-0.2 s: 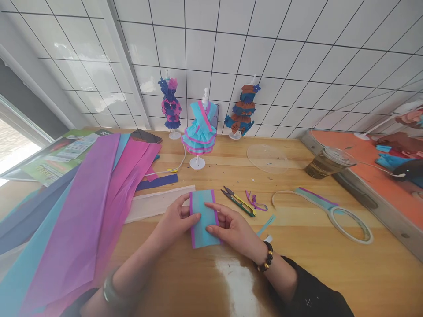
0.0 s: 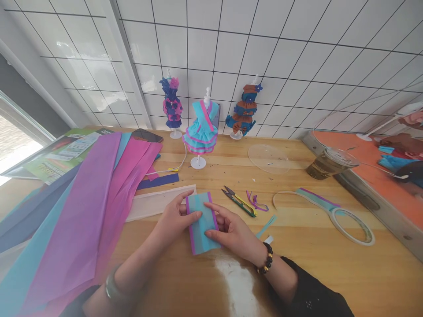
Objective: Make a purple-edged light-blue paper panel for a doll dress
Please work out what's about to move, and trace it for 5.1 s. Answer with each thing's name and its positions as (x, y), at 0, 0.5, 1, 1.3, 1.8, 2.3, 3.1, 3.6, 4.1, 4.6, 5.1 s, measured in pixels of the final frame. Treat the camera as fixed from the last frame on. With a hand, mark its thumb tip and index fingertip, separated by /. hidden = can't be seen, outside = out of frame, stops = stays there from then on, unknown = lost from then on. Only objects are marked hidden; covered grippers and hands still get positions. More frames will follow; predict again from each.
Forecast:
light-blue paper panel with purple edges: (203, 223) (200, 219) (204, 206) (205, 204) (201, 208) (202, 210) (189, 193) (198, 200) (199, 199) (189, 194) (203, 210)
left hand: (203, 212)/(194, 191) (195, 202)/(184, 185) (191, 198)/(185, 187) (193, 198)/(184, 184) (201, 207)/(187, 184) (207, 213)/(191, 186) (189, 196)/(171, 176) (197, 205)/(182, 180) (202, 206)/(176, 182) (194, 200)/(166, 179) (202, 208)/(179, 183)
right hand: (206, 232)/(203, 204) (206, 234)/(211, 195) (223, 205)/(227, 189) (222, 206)/(226, 188) (221, 207)/(226, 189) (214, 218)/(206, 219) (217, 215)/(215, 217) (220, 209)/(218, 206) (221, 209)/(219, 210) (232, 198)/(237, 193) (216, 230)/(208, 201)

